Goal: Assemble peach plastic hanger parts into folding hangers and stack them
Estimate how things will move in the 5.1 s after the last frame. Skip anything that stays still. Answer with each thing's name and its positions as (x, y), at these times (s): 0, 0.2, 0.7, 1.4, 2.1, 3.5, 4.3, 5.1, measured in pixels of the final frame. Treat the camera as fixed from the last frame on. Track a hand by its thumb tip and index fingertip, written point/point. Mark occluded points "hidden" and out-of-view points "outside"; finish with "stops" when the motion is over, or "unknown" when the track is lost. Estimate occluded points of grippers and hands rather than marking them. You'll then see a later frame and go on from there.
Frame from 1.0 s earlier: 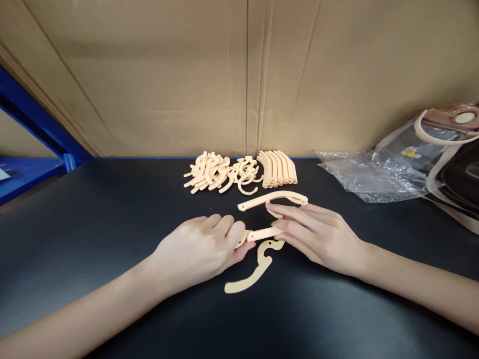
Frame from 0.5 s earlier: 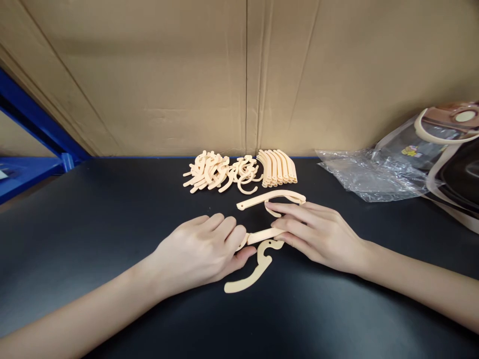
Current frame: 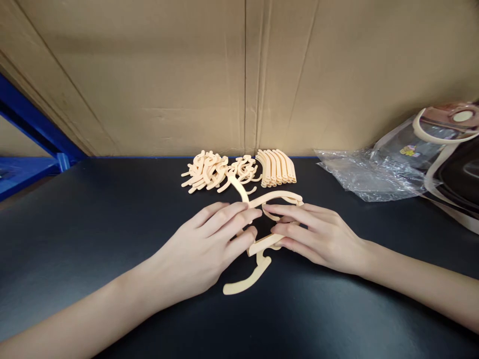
peach folding hanger: (272, 217) (268, 221) (264, 224) (255, 215) (244, 227) (213, 229) (206, 219) (207, 221)
peach notched hanger end piece: (254, 273) (254, 273) (254, 273) (254, 273) (254, 273) (291, 261) (266, 239) (276, 232)
left hand: (237, 239)/(250, 235) (229, 236)/(249, 240) (245, 271)/(243, 260) (235, 237)/(247, 234) (235, 218)/(228, 210) (204, 213)/(223, 208) (241, 247)/(237, 249) (244, 257)/(237, 258)
right hand: (280, 240)/(276, 234) (277, 241)/(276, 231) (275, 244)/(270, 224) (276, 238)/(268, 221) (279, 288)/(258, 253) (287, 238)/(284, 253) (288, 239)/(270, 247) (284, 233)/(285, 239)

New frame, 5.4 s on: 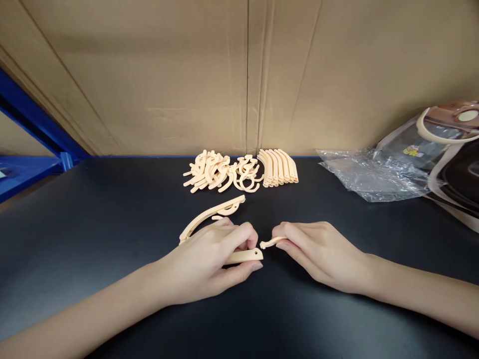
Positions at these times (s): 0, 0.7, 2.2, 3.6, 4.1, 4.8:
peach folding hanger: (212, 222) (213, 224) (225, 240) (228, 252) (227, 245) (250, 247)
peach notched hanger end piece: (275, 241) (273, 248) (279, 255) (263, 235) (246, 243) hidden
left hand: (254, 262)/(248, 258) (259, 264)/(258, 259) (239, 229)/(241, 209) (222, 219)/(219, 210) (196, 219)/(199, 223) (212, 221)/(234, 213)
right hand: (281, 244)/(279, 248) (279, 254)/(271, 255) (282, 259)/(270, 256) (272, 277)/(264, 244) (286, 262)/(262, 255) (295, 231)/(267, 234)

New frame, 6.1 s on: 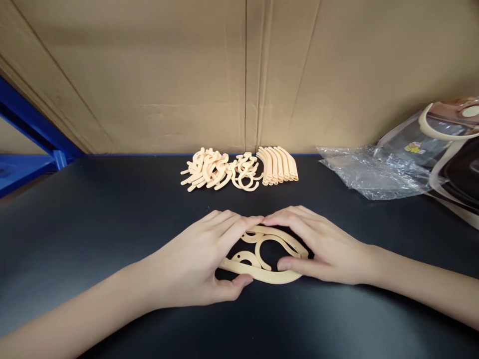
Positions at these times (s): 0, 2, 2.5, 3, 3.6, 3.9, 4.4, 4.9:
peach folding hanger: (263, 255) hidden (177, 204) (179, 204) (203, 200) stops
right hand: (279, 266)/(264, 227) (283, 219)/(277, 225) (282, 222)/(276, 228) (283, 222)/(277, 229) (284, 222)/(277, 229) (282, 222)/(276, 230) stops

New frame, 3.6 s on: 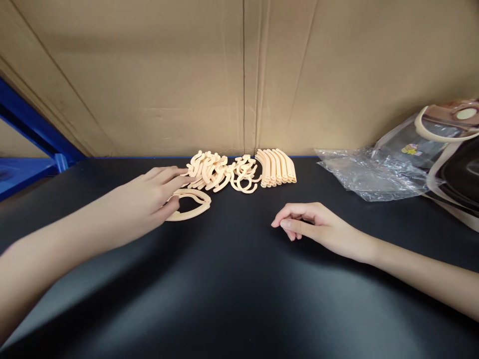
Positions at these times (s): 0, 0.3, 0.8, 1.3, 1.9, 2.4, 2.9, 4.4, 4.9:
peach notched hanger end piece: hidden hidden hidden hidden (226, 167) (263, 208) (257, 228) (256, 233) (257, 234)
right hand: (280, 223)/(274, 231) (279, 224)/(273, 232) (279, 225)/(273, 233) (277, 226)/(271, 234) (280, 222)/(269, 211) (282, 209)/(276, 205) (278, 224)/(278, 233) (276, 230)/(276, 240) (276, 231)/(278, 240)

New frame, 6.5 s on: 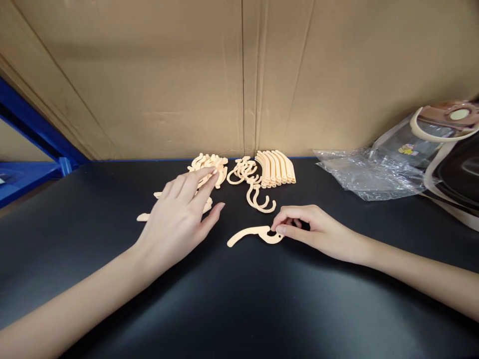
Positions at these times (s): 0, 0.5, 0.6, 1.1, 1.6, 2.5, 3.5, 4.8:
peach notched hanger end piece: (220, 177) (263, 214) (266, 223) (264, 237) (260, 227) (257, 228) (256, 232) (256, 232)
peach hanger hook: (261, 205) (261, 205) (261, 205) (261, 205) (261, 205) (261, 205) (266, 210) (267, 214)
left hand: (219, 201)/(221, 174) (239, 235)/(256, 206) (243, 236)/(260, 209) (243, 238)/(252, 243) (238, 229)/(241, 237) (246, 236)/(248, 227) (252, 193)/(244, 203) (249, 204)/(256, 212)
right hand: (276, 229)/(276, 238) (279, 225)/(275, 202) (279, 225)/(275, 214) (283, 234)/(274, 231) (282, 232)/(271, 233) (276, 248)/(272, 239) (280, 214)/(274, 216) (282, 212)/(273, 213)

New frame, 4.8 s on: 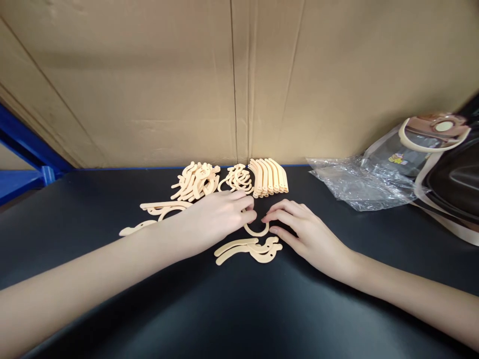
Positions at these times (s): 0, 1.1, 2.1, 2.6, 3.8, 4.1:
peach hanger hook: (256, 230) hidden (215, 230) stops
curved peach hanger arms: hidden (281, 177) (281, 177) (281, 176) (286, 175) (290, 174)
left hand: (238, 218)/(246, 225) (226, 236)/(223, 242) (216, 254)/(219, 262) (215, 255)/(219, 263) (215, 258)/(219, 267) (215, 257)/(219, 268)
right hand: (272, 226)/(264, 227) (288, 178)/(283, 175) (278, 169)/(274, 165) (275, 174)/(272, 166) (279, 172)/(282, 166) (284, 170)/(285, 166)

